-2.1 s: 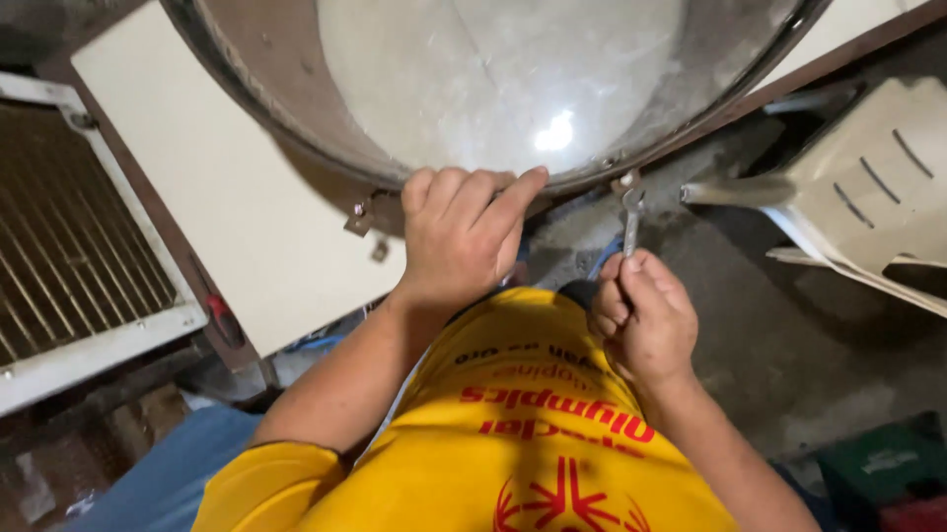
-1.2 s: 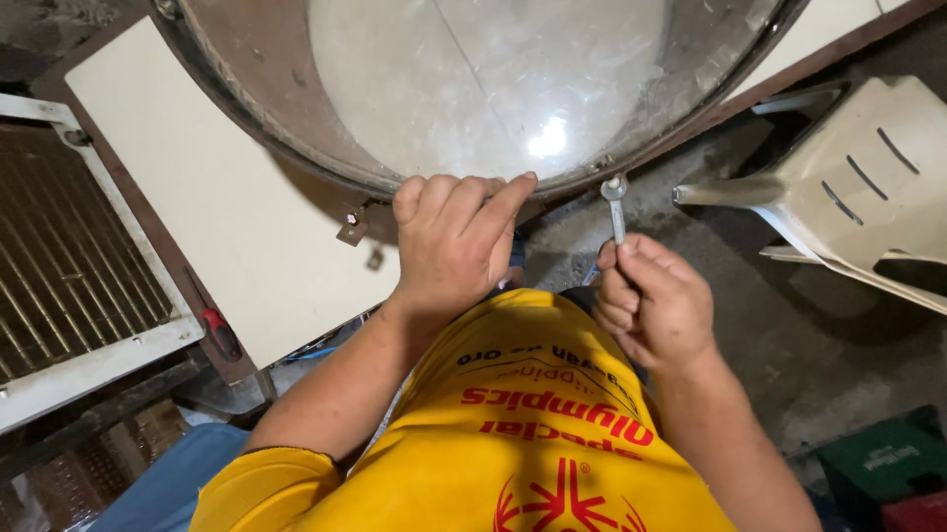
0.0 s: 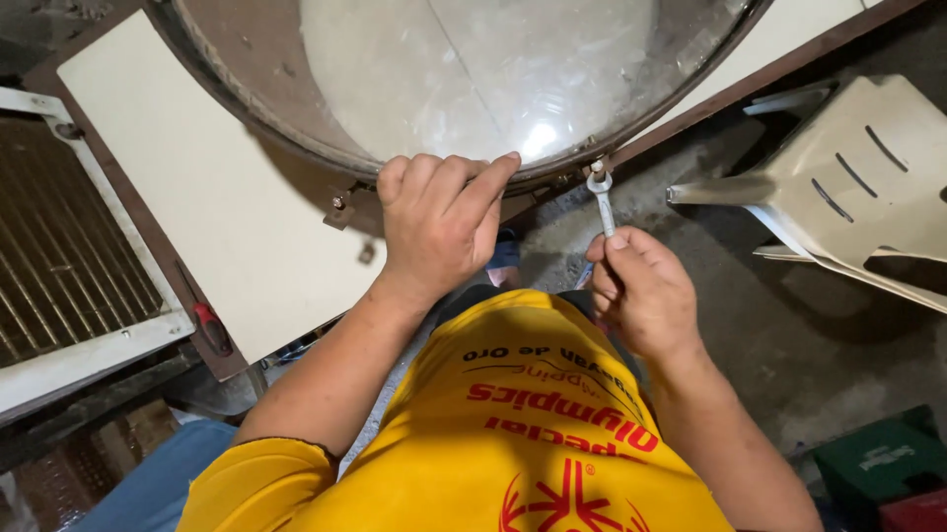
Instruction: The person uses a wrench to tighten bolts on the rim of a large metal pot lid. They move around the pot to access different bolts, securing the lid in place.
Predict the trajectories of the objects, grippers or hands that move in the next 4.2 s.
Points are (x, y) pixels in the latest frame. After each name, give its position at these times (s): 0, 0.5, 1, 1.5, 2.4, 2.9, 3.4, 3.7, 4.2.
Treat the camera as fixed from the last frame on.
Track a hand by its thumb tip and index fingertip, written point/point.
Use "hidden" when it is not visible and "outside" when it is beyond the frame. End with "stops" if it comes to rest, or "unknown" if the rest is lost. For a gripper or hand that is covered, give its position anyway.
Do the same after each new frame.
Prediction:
silver combination wrench: (607, 219) (584, 213) (588, 202) (641, 173) (647, 237) (588, 248) (605, 217) (583, 213) (608, 204)
left hand: (497, 182)/(514, 163) (496, 180)/(513, 162) (494, 180)/(513, 162) (473, 182)/(510, 156) (673, 233)/(653, 205) (592, 262)/(607, 251) (605, 235)/(599, 207) (587, 218)/(584, 199) (617, 216)/(612, 203)
right hand: (616, 238)/(594, 249) (577, 232)/(557, 238) (584, 215)/(564, 223) (657, 181)/(654, 213) (676, 237)/(672, 226) (740, 119)/(716, 125) outside/(689, 6) (696, 2)/(682, 13) (696, 5)/(686, 9)

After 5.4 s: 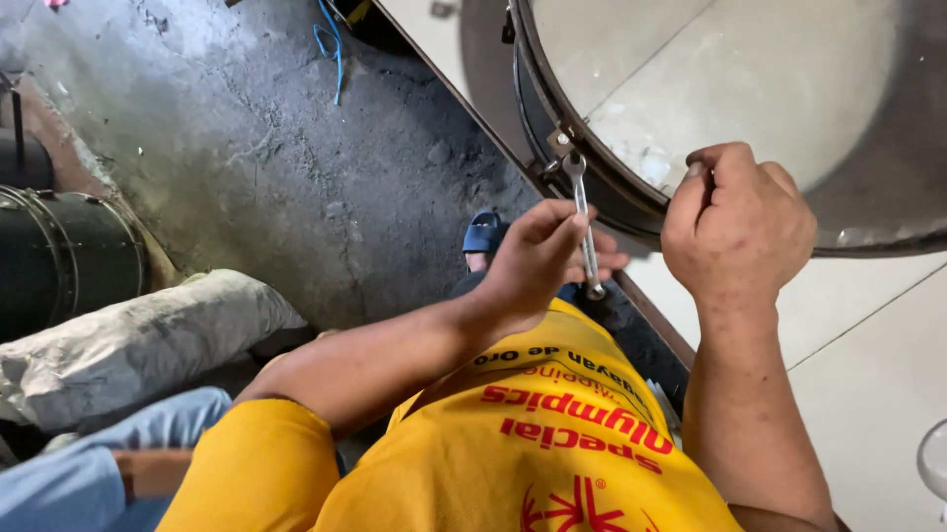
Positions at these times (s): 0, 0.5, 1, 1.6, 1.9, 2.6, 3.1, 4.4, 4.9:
silver combination wrench: (584, 225) (509, 137) (520, 108) (525, 153) (569, 189) (515, 134) (524, 114) (633, 226) (530, 161)
left hand: (581, 216)/(589, 223) (500, 137)/(512, 140) (516, 104)/(532, 108) (520, 154)/(529, 156) (572, 184)/(571, 190) (512, 142)/(517, 146) (526, 119)/(532, 120) (620, 189)/(628, 207) (522, 166)/(538, 166)
right hand: (703, 175)/(702, 175) (703, 177)/(697, 175) (703, 180)/(696, 177) (702, 170)/(697, 168) (702, 170)/(701, 169) (702, 174)/(701, 172) (706, 175)/(699, 176) (731, 192)/(729, 196) (725, 187)/(723, 191)

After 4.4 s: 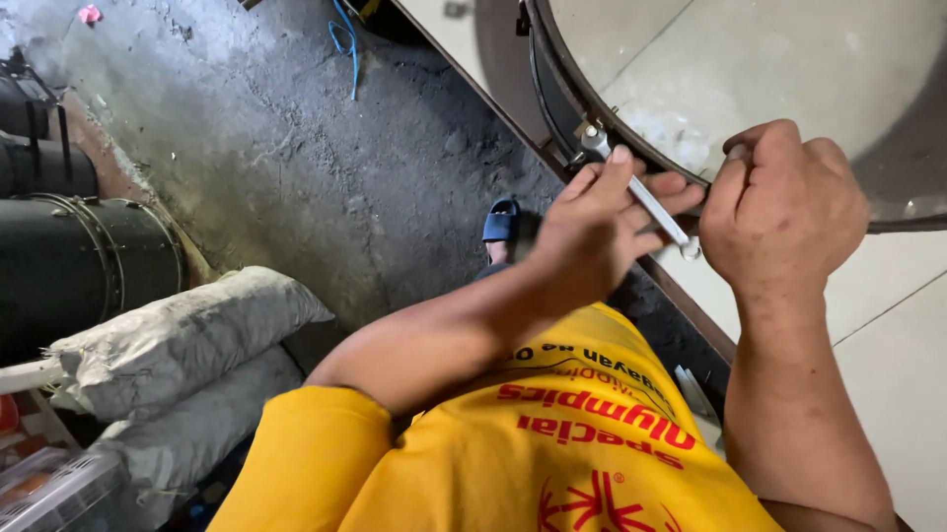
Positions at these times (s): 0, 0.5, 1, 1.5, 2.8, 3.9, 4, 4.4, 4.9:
silver combination wrench: (644, 195) (533, 134) (540, 106) (548, 98) (532, 146) (639, 179) (643, 178) (592, 180) (522, 160)
left hand: (628, 157)/(637, 176) (525, 138)/(542, 139) (537, 107)/(553, 111) (544, 106)/(557, 114) (523, 154)/(544, 159) (624, 157)/(617, 178) (632, 156)/(625, 176) (593, 179)/(588, 199) (513, 179)/(533, 182)

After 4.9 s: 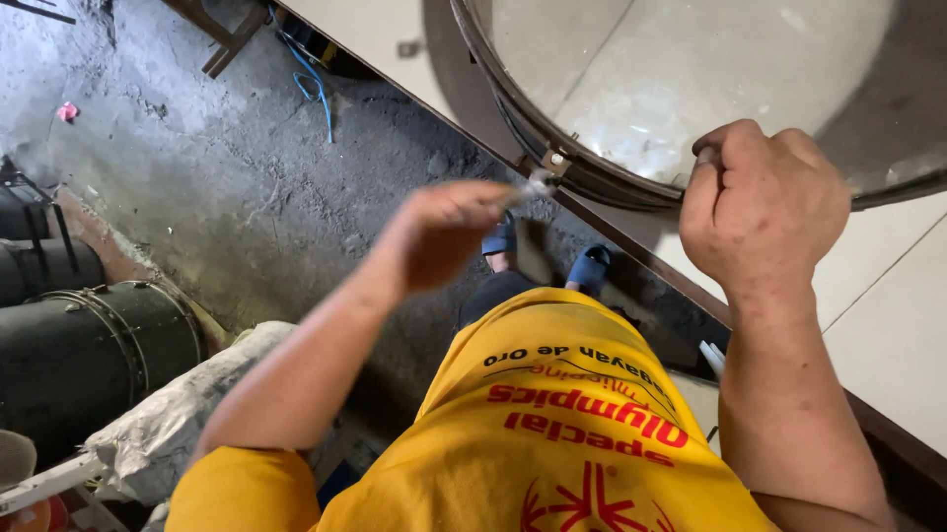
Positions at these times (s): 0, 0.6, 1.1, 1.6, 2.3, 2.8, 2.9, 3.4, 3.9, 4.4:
silver combination wrench: (500, 202) (504, 147) (514, 147) (523, 187) (610, 223) (504, 156) (507, 151) (512, 147) (519, 142) (535, 181)
left hand: (495, 223)/(516, 220) (484, 144)/(515, 135) (501, 140)/(528, 141) (520, 192)/(518, 204) (612, 225)/(615, 219) (502, 152)/(520, 149) (499, 148)/(524, 144) (515, 148)/(530, 144) (529, 146)/(516, 144) (542, 181)/(526, 201)

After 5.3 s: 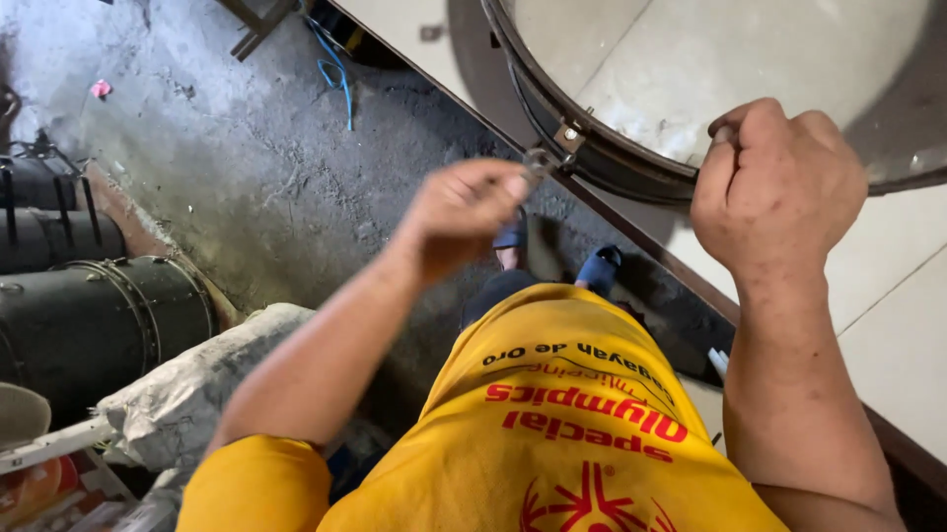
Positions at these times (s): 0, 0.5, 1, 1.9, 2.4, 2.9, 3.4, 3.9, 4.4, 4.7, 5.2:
silver combination wrench: (512, 182) (520, 127) (526, 129) (529, 120) (532, 134) (631, 169) (508, 154) (525, 110) (537, 142) (547, 184) (599, 200)
left hand: (523, 190)/(534, 190) (517, 127)/(532, 127) (524, 126)/(520, 137) (527, 122)/(521, 132) (529, 135)/(520, 155) (624, 151)/(627, 175) (507, 166)/(522, 147) (522, 105)/(531, 115) (532, 145)/(538, 149) (562, 165)/(556, 173) (598, 202)/(583, 227)

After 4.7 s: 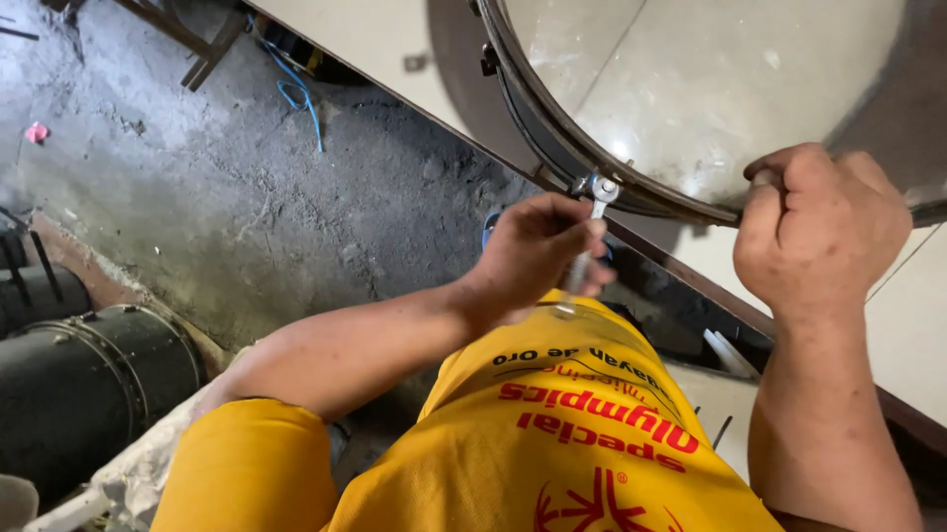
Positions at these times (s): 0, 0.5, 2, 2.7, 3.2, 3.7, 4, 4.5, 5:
silver combination wrench: (586, 244) (658, 272) (568, 173) (582, 210) (683, 231) (549, 205) (566, 183) (573, 195) (653, 285)
left hand: (602, 226)/(594, 232) (658, 274)/(643, 299) (578, 168)/(555, 175) (606, 202)/(571, 244) (662, 202)/(663, 232) (567, 212)/(577, 201) (576, 183)/(572, 179) (580, 197)/(566, 210) (660, 277)/(650, 303)

